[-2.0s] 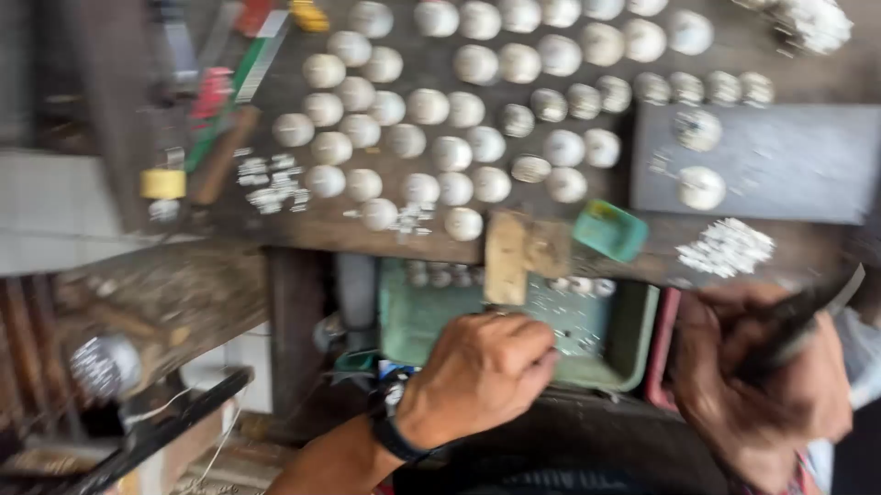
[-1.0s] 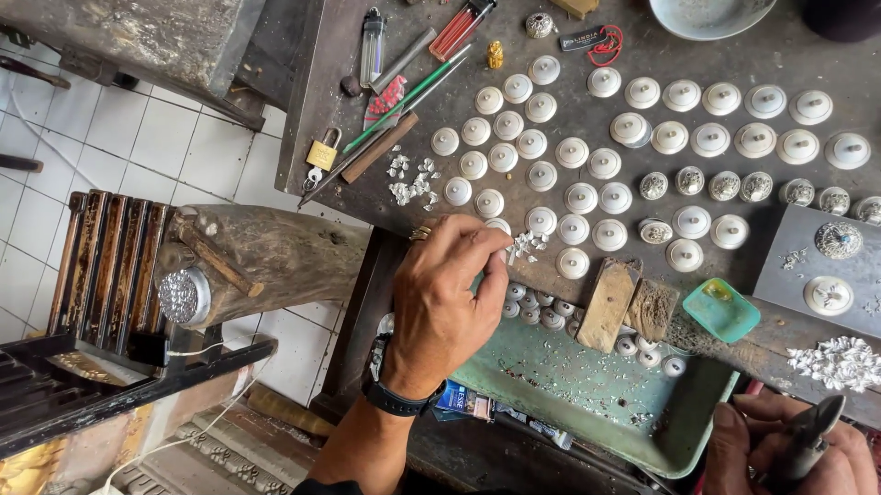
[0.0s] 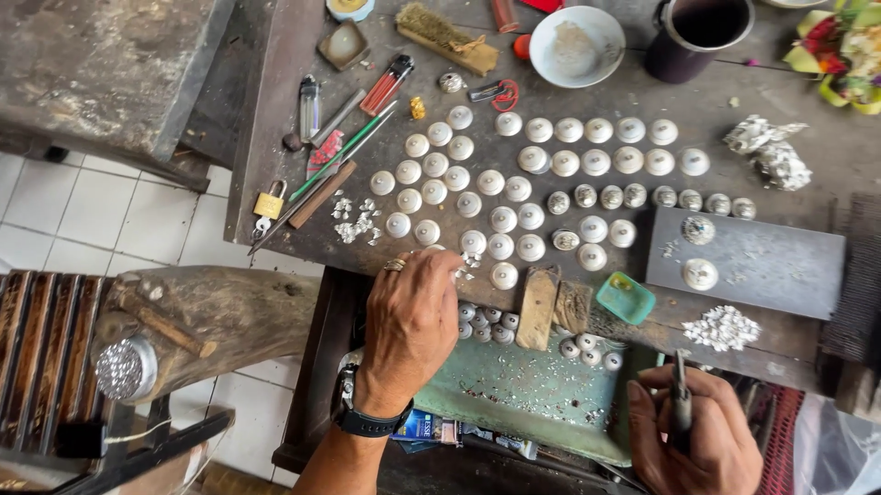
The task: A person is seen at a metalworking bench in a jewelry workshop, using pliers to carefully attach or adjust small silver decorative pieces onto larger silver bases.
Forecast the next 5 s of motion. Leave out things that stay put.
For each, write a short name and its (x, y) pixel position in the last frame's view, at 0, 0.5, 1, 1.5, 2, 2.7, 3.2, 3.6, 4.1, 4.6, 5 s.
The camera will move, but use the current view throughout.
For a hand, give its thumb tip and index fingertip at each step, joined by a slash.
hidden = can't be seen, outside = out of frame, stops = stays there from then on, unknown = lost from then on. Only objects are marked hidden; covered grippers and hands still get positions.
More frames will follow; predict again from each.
metal cutting pliers: (680, 399) (646, 457) (612, 478) (669, 440) (662, 431) (650, 430) (567, 415) (562, 414) (561, 412) (563, 413) (626, 410)
tiny silver ornament piece: hidden hidden hidden (614, 430) (600, 429) (601, 426) (531, 372) (528, 372) (529, 370) (529, 369) (565, 404)
left hand: (441, 275)/(458, 265) (593, 410)/(588, 409) (600, 420)/(579, 407) (608, 429)/(612, 415) (592, 420)/(594, 426) (586, 422)/(587, 428) (526, 373)/(521, 378) (524, 374)/(519, 379) (525, 373)/(517, 377) (525, 371)/(517, 375) (556, 406)/(550, 412)
right hand: (638, 377)/(651, 397) (605, 435)/(657, 470) (630, 490)/(636, 476) (627, 432)/(653, 465) (613, 435)/(637, 441) (608, 437)/(628, 450) (565, 446)/(546, 434) (558, 447)/(547, 446) (559, 440)/(544, 435) (560, 443)/(559, 442) (593, 422)/(605, 430)

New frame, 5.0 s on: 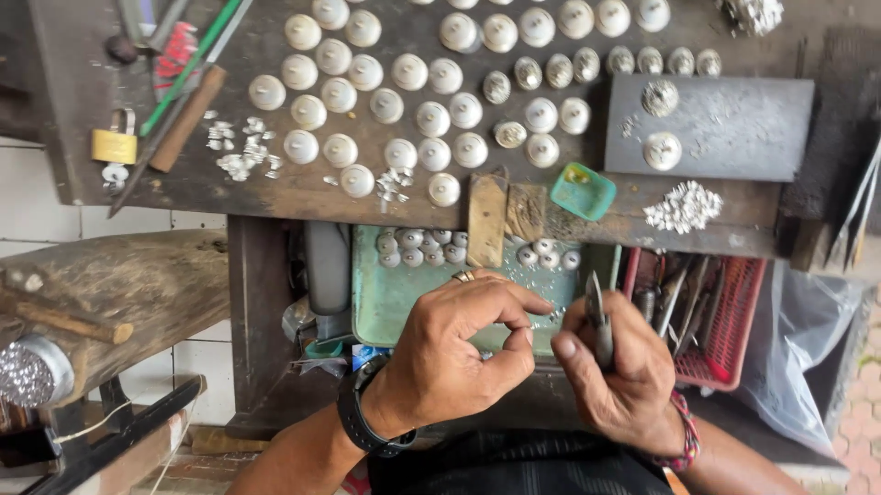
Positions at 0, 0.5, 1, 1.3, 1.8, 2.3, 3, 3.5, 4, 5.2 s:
metal cutting pliers: (599, 316) (624, 323) (627, 351) (622, 330) (529, 336) (530, 337) (573, 344) (631, 359) (638, 341) (520, 334)
tiny silver ornament piece: (533, 326) (554, 327) (556, 331) (544, 328) (496, 301) (495, 299) (512, 308) (561, 341) (559, 335) (486, 298)
left hand: (522, 329)/(516, 339) (540, 328)/(535, 336) (549, 327)/(552, 332) (536, 325)/(538, 331) (490, 299)/(492, 304) (492, 298)/(489, 304) (504, 306)/(504, 311) (554, 339)/(552, 344) (549, 336)/(550, 336) (484, 303)/(473, 309)
right hand: (565, 337)/(577, 342) (566, 331)/(617, 364) (566, 342)/(621, 322) (558, 347)/(613, 368) (536, 376)/(520, 379) (536, 372)/(522, 378) (543, 373)/(558, 371) (569, 351)/(614, 362) (567, 339)/(613, 361) (525, 372)/(513, 377)

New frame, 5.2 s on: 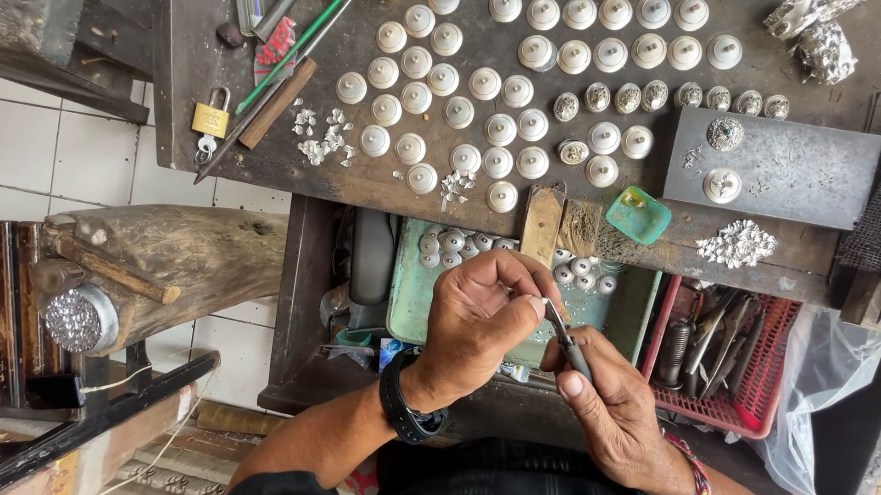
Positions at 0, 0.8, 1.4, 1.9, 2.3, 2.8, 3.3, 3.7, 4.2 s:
metal cutting pliers: (566, 341) (565, 341) (576, 343) (567, 342) (566, 343) (565, 344) (564, 345) (582, 350) (653, 391)
left hand: (541, 305)/(531, 308) (542, 303)/(530, 308) (540, 302)/(536, 308) (538, 301)/(533, 307) (541, 301)/(534, 305) (546, 303)/(535, 305) (546, 305)/(536, 309) (550, 307)/(543, 311) (604, 348)/(598, 352)
right hand: (570, 377)/(552, 383) (567, 373)/(554, 378) (576, 375)/(562, 388) (569, 375)/(552, 375) (565, 375)/(552, 380) (562, 373)/(553, 381) (559, 373)/(550, 375) (574, 379)/(561, 379) (649, 391)/(656, 393)

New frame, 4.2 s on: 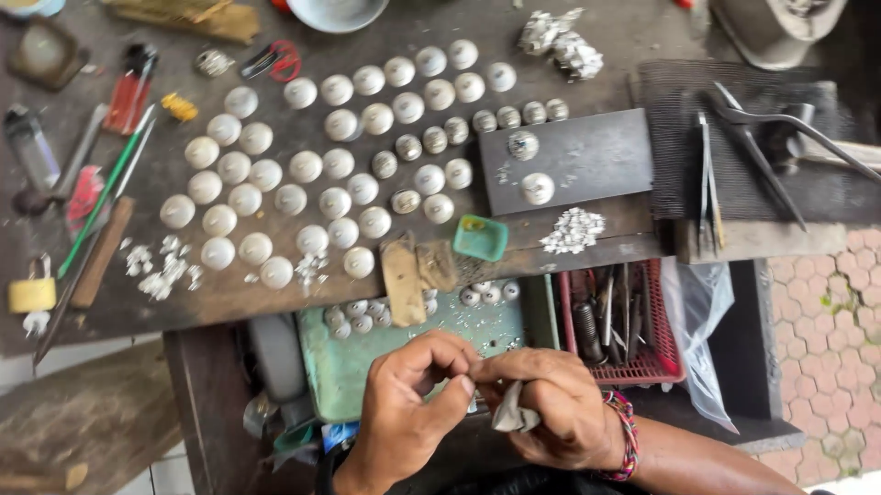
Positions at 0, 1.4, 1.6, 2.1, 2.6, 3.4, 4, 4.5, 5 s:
metal cutting pliers: (512, 408) (619, 281) (592, 288) (587, 289) (576, 297) (557, 314) (546, 320) (541, 322) (534, 329)
left hand: (469, 379)/(465, 385) (444, 342)/(439, 337) (331, 308)/(331, 302) (287, 289)/(285, 272) (281, 281)/(279, 270) (286, 299)/(279, 298) (277, 314)/(275, 299) (305, 321)/(314, 320) (321, 319)/(322, 331)
right hand: (502, 413)/(521, 406) (555, 281)/(567, 317) (537, 288)/(555, 286) (528, 290)/(550, 289) (523, 294)/(547, 332) (514, 310)/(544, 351) (508, 317)/(540, 351) (503, 321)/(541, 359) (502, 338)/(528, 348)

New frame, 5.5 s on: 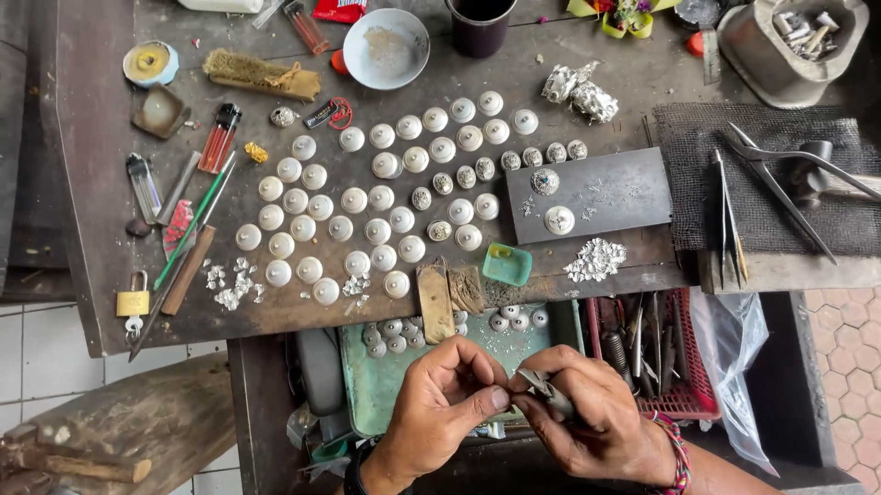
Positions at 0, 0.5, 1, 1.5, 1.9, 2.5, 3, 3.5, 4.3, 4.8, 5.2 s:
metal cutting pliers: (546, 393) (521, 446) (515, 409) (555, 371) (546, 347) (542, 357) (544, 369) (472, 394) (465, 396) (463, 396) (472, 394)
tiny silver ornament piece: hidden hidden (510, 391) (511, 385) (505, 388) (495, 385) (492, 385) (417, 370) stops
left hand: (506, 393)/(488, 383) (504, 391)/(478, 385) (501, 389)/(477, 381) (506, 390)/(509, 374) (498, 388)/(503, 387) (481, 382)/(482, 394) (485, 384)/(486, 386) (414, 374)/(409, 381) stops
right hand: (520, 397)/(547, 397) (545, 424)/(545, 416) (538, 417)/(546, 402) (527, 379)/(555, 393) (513, 385)/(524, 385) (501, 390)/(532, 402) (498, 384)/(539, 409) (475, 425)/(488, 441) (467, 430)/(462, 429) (462, 424)/(470, 432) (472, 422)/(477, 425)

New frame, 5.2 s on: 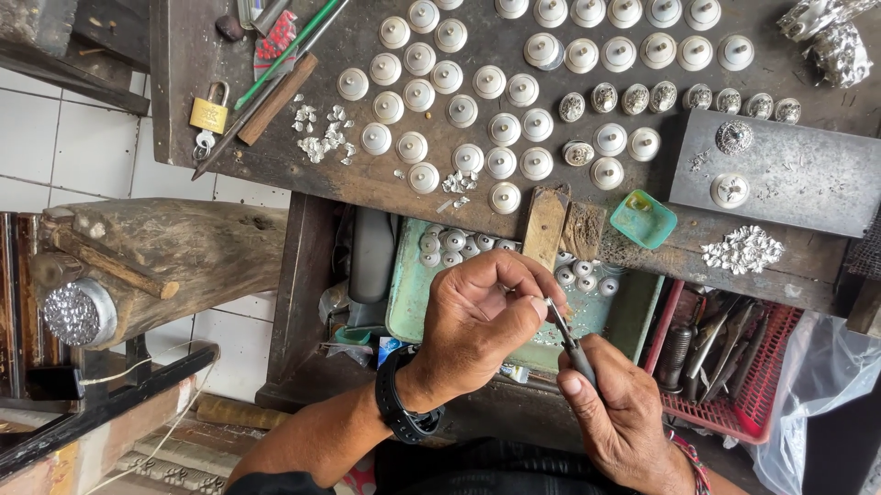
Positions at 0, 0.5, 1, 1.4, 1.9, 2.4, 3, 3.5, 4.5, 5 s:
metal cutting pliers: (571, 346) (670, 328) (652, 386) (619, 352) (577, 346) (577, 345) (655, 373) (680, 373) (575, 355) (572, 350)
tiny silver ornament piece: (548, 301) (593, 342) (593, 350) (569, 326) (544, 306) (544, 307) (587, 341) (611, 358) (555, 310) (553, 310)
left hand: (542, 301)/(534, 310) (581, 341)/(576, 348) (585, 347)/(589, 354) (559, 326)/(557, 338) (536, 307)/(531, 313) (536, 306)/(532, 313) (580, 338)/(577, 344) (599, 359)/(600, 361) (552, 311)/(544, 320) (550, 311)/(542, 319)
right hand: (570, 377)/(560, 377) (610, 348)/(633, 371) (599, 359)/(651, 390) (605, 385)/(597, 381) (581, 378)/(564, 385) (579, 374)/(567, 380) (597, 371)/(646, 399) (618, 367)/(657, 371) (581, 394)/(571, 407) (579, 389)/(563, 400)

